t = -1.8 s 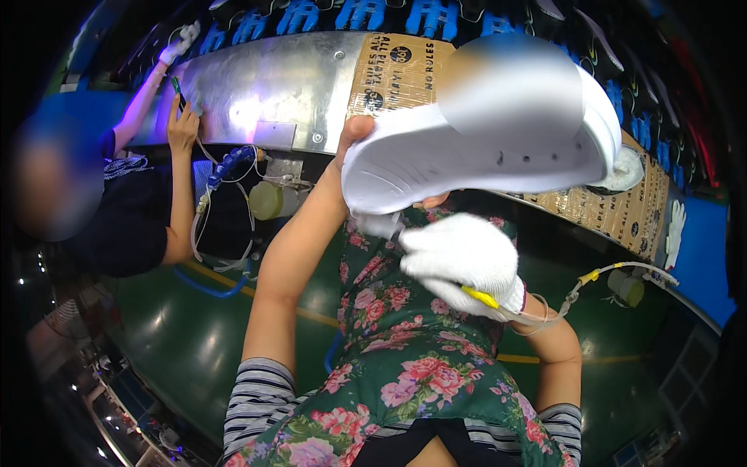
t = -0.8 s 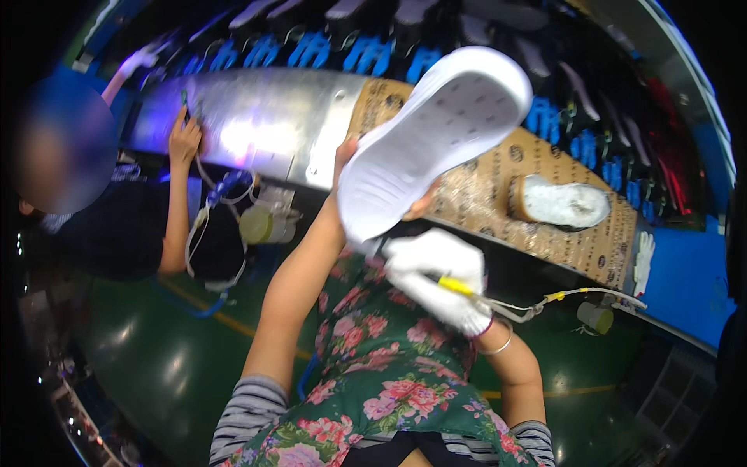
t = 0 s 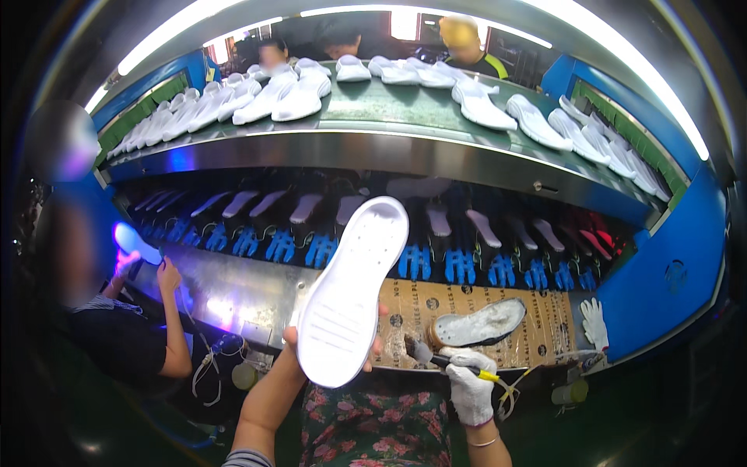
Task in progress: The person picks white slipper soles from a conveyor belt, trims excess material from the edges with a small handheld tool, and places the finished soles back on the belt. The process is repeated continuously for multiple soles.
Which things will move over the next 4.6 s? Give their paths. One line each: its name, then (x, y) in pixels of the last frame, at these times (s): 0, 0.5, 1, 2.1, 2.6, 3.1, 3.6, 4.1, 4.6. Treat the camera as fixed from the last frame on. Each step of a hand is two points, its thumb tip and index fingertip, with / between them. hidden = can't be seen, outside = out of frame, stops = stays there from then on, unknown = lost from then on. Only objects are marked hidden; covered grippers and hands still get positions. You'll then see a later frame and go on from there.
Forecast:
white slipper sole: (351, 292) (430, 97) (432, 91) hidden hidden hidden hidden hidden hidden
white slipper sole: (301, 97) (301, 97) (301, 97) (339, 408) (333, 378) (336, 379) (323, 367) (316, 348) (302, 340)
yellow-handled brush with hose: (449, 363) (422, 364) (416, 370) (357, 372) (355, 364) (342, 376) (349, 360) (336, 390) (352, 380)
left hand: (282, 324)/(369, 279) (425, 128)/(411, 104) (456, 119)/(408, 67) (316, 362)/(333, 361) (289, 369)/(353, 362) (298, 367)/(345, 355) (280, 362)/(332, 344) (272, 353)/(341, 345) (261, 349)/(334, 342)
right hand: (447, 370)/(448, 362) (415, 365)/(415, 358) (411, 371)/(412, 364) (353, 385)/(352, 372) (351, 374)/(348, 365) (340, 387)/(326, 377) (348, 370)/(338, 358) (332, 397)/(321, 390) (348, 391)/(341, 380)

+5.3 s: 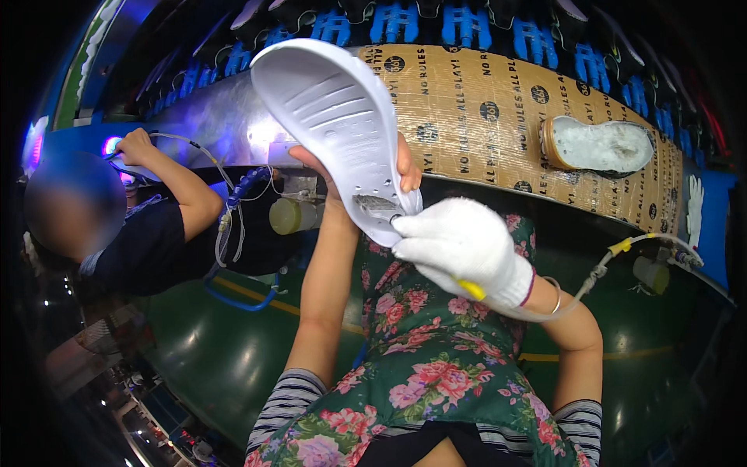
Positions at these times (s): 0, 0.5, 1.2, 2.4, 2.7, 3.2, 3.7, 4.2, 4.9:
white slipper sole: (341, 140) (412, 141) (393, 102) (411, 168) (426, 180) (387, 163) (368, 128) (355, 122) (392, 111)
yellow-handled brush with hose: (423, 245) (411, 271) (468, 193) (440, 170) (423, 196) (441, 187) (417, 211) (423, 246) (440, 245)
left hand: (274, 161)/(388, 113) (334, 132)/(440, 146) (354, 86)/(421, 83) (356, 196)/(420, 155) (387, 208)/(441, 180) (339, 194)/(402, 152) (328, 175)/(403, 123) (304, 163)/(397, 108) (298, 149)/(433, 132)
right hand: (419, 256)/(399, 247) (406, 284)/(391, 277) (465, 201)/(462, 186) (438, 196)/(418, 172) (421, 213)/(397, 190) (428, 210)/(416, 186) (413, 228)/(399, 214) (419, 253)/(405, 244) (425, 263)/(420, 250)

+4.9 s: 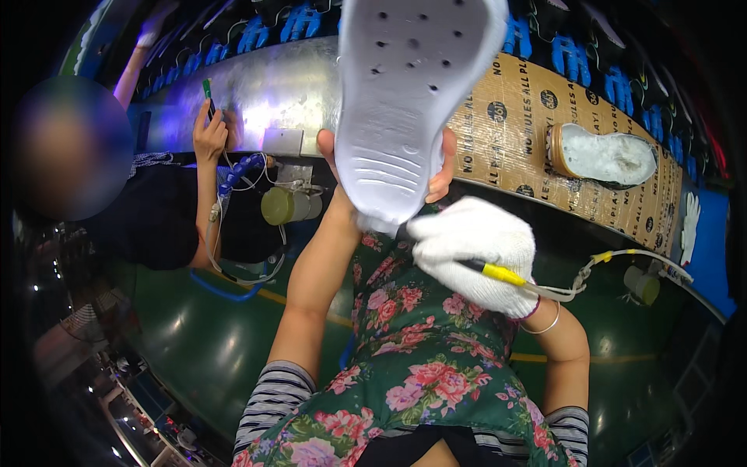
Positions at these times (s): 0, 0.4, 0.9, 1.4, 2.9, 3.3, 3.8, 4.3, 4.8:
white slipper sole: (403, 105) (476, 118) (484, 117) (455, 92) (471, 108) (446, 112) hidden hidden hidden
yellow-handled brush with hose: (444, 249) (431, 273) (431, 259) (448, 233) (483, 217) (537, 218) (544, 191) (521, 197) (532, 187)
left hand: (299, 138)/(444, 130) (322, 122)/(463, 119) (334, 116)/(466, 113) (344, 104)/(471, 103) (382, 96)/(477, 101) (359, 140)/(457, 95) unknown
right hand: (426, 265)/(423, 253) (430, 288)/(411, 277) (421, 277)/(410, 273) (432, 248)/(426, 238) (468, 232)/(470, 219) (529, 232)/(540, 216) (541, 195)/(545, 180) (517, 198)/(517, 182) (523, 187)/(522, 170)

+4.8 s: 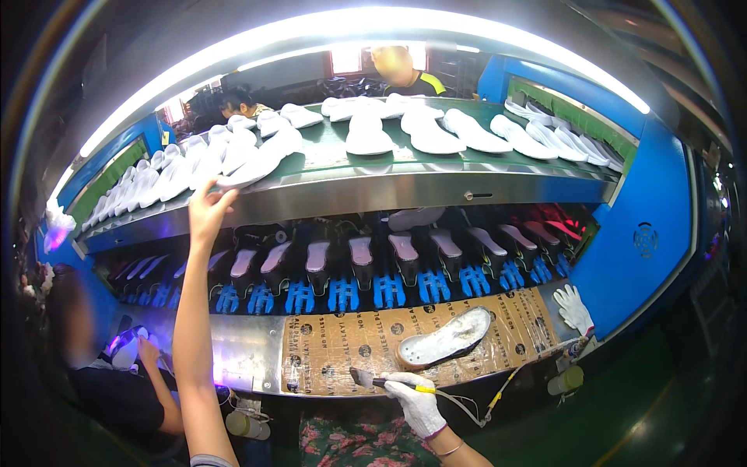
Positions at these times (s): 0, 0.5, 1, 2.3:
white slipper sole: (260, 161) (237, 188) (292, 144) (283, 154)
yellow-handled brush with hose: (392, 383) (406, 373) (408, 387) (405, 375)
left hand: (228, 193)/(220, 179) (156, 203)/(160, 206) (298, 157)/(277, 146) (250, 181)/(247, 172)
right hand: (386, 385)/(383, 376) (401, 375)/(400, 367) (404, 387)/(403, 380) (403, 375)/(400, 367)

